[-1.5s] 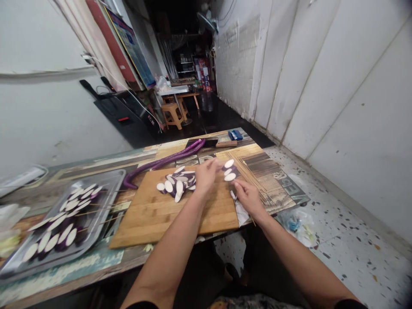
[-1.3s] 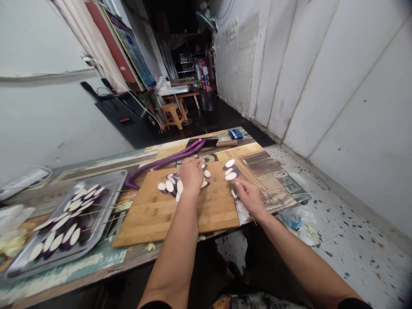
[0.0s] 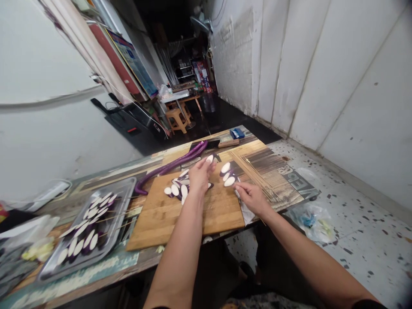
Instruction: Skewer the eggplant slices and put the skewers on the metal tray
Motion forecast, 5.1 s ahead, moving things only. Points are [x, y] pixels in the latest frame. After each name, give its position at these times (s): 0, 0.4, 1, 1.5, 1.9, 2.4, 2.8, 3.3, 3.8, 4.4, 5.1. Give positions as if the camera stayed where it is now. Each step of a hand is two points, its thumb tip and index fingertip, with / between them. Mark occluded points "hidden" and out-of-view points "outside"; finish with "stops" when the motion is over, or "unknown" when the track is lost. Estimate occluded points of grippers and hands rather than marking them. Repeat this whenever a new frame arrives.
bamboo skewer with eggplant slices: [229, 179] [229, 181] [227, 182] [228, 181] [229, 180] [229, 175] [233, 171] [230, 169] [228, 170] [228, 173] [233, 171]
eggplant slice: [225, 168] [224, 169] [223, 170] [224, 170] [225, 169] [227, 164] [231, 160] [228, 155] [225, 158] [226, 163] [232, 162]
eggplant slice: [210, 160] [210, 159] [211, 160] [213, 160] [217, 162] [221, 162] [224, 158] [222, 153] [219, 156] [217, 157] [227, 159]
left hand: [211, 160]/[210, 158] [210, 160]/[208, 159] [210, 159]/[209, 159] [213, 160]/[211, 160] [218, 160]/[216, 161] [215, 157]/[217, 157] [234, 169]/[234, 170] [235, 169]/[233, 169] [231, 164]/[233, 165] [223, 157]/[226, 161] [200, 160]/[198, 160]

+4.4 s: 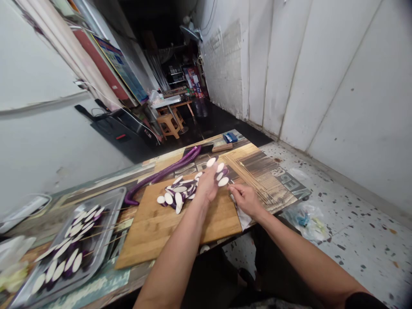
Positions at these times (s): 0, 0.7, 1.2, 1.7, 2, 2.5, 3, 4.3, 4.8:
bamboo skewer with eggplant slices: [222, 178] [227, 176] [228, 176] [227, 176] [226, 177] [221, 179] [217, 185] stops
eggplant slice: [220, 167] [226, 166] [227, 166] [225, 167] [224, 168] [220, 169] [214, 176] stops
eggplant slice: [211, 162] [221, 164] [222, 165] [219, 165] [219, 166] [213, 167] [208, 175] stops
eggplant slice: hidden hidden hidden [209, 169] [206, 168] [205, 165] [201, 161] stops
left hand: [217, 162]/[221, 165] [194, 166]/[191, 166] [208, 170]/[210, 170] [211, 172]/[208, 168] [208, 171]/[207, 166] [206, 163]/[200, 164] [199, 162]/[199, 161] stops

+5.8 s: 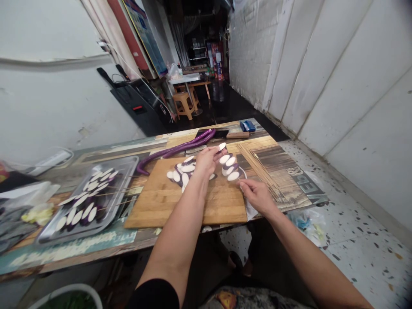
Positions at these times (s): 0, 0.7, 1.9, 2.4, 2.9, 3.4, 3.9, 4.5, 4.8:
bamboo skewer with eggplant slices: [231, 172] [243, 160] [154, 172] [110, 178] stops
eggplant slice: [230, 161] [244, 154] [136, 172] hidden hidden hidden hidden hidden hidden
eggplant slice: [224, 159] [240, 149] [128, 176] hidden hidden hidden hidden hidden hidden
eggplant slice: [222, 147] [241, 142] [119, 172] hidden hidden hidden hidden hidden hidden
bamboo skewer: hidden hidden hidden hidden hidden hidden [245, 151] [237, 176] [236, 175]
eggplant slice: [225, 171] [225, 171] hidden hidden hidden [230, 160] [226, 155] [222, 150] [223, 150]
right hand: [242, 183]/[236, 184] [249, 177]/[243, 177] [162, 179]/[172, 185] [107, 161]/[121, 165] [252, 141]/[257, 146] [265, 168]/[267, 165] [257, 165]/[250, 161] [249, 199]/[242, 190] [248, 197]/[242, 188]

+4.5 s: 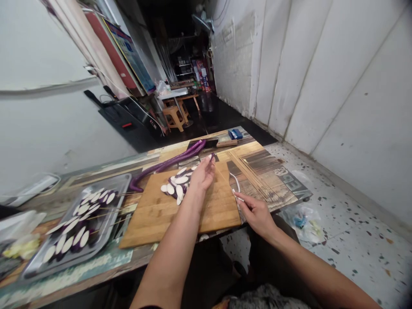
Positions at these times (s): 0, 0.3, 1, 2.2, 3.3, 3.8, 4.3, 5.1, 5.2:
bamboo skewer: [227, 182] [227, 181] [226, 180] [226, 178] [221, 161] [220, 164] [229, 166] stops
eggplant slice: [212, 159] [213, 159] [213, 159] [214, 157] [219, 160] [219, 163] [227, 163] [225, 166] [225, 166]
left hand: [209, 158]/[210, 157] [210, 159]/[211, 158] [210, 159]/[210, 158] [212, 158]/[211, 157] [216, 157]/[217, 158] [220, 158]/[219, 158] [211, 156]/[211, 155] [213, 164]/[208, 159] [213, 156]/[209, 153]
right hand: [240, 202]/[234, 194] [239, 200]/[233, 193] [239, 200]/[232, 192] [236, 198]/[230, 191] [230, 172]/[224, 169] [228, 174]/[224, 172] [232, 171]/[228, 170] [231, 174]/[227, 172] [231, 175]/[227, 172]

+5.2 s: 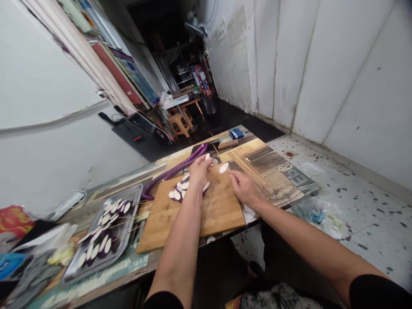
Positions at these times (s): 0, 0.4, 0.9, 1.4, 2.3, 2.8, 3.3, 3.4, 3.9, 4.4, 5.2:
bamboo skewer: [226, 169] [223, 174] [224, 172] [220, 177] [220, 177] [220, 176] [219, 177] [220, 177] [220, 175] [225, 168] [227, 169]
eggplant slice: [224, 168] [221, 173] [221, 171] [218, 177] [218, 176] [218, 176] [217, 177] [218, 177] [218, 175] [223, 168] [225, 168]
eggplant slice: [208, 158] [209, 158] [205, 158] [202, 154] [202, 154] [204, 154] [202, 156] [203, 156] [208, 158] [222, 160] [224, 160]
left hand: [213, 159]/[209, 156] [211, 157]/[208, 154] [208, 157]/[204, 151] [202, 157]/[201, 155] [200, 156]/[199, 155] [203, 157]/[202, 156] [201, 156]/[202, 155] [202, 156]/[203, 155] [208, 158]/[209, 157] [209, 156]/[210, 157] [213, 172]/[212, 171]
right hand: [232, 176]/[227, 174] [229, 179]/[224, 175] [229, 179]/[224, 175] [227, 183]/[221, 180] [226, 183]/[221, 179] [227, 182]/[221, 179] [226, 183]/[219, 179] [226, 183]/[220, 179] [227, 181]/[221, 178] [230, 175]/[225, 172] [232, 175]/[228, 176]

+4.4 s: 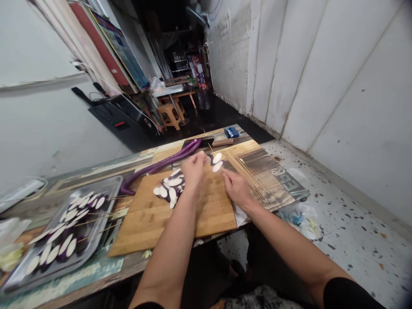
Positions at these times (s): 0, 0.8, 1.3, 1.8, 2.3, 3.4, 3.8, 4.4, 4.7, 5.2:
bamboo skewer: [220, 167] [222, 169] [215, 175] stops
eggplant slice: [218, 167] [220, 168] [213, 174] stops
eggplant slice: [217, 158] [220, 159] [211, 166] stops
eggplant slice: hidden [200, 165] [196, 153] stops
left hand: [204, 153]/[205, 154] [207, 170]/[205, 169] [195, 153]/[196, 153] [193, 154]/[191, 153] [193, 155]/[191, 153] [197, 154]/[193, 149] stops
right hand: [225, 175]/[220, 171] [227, 175]/[222, 176] [222, 182]/[217, 182] stops

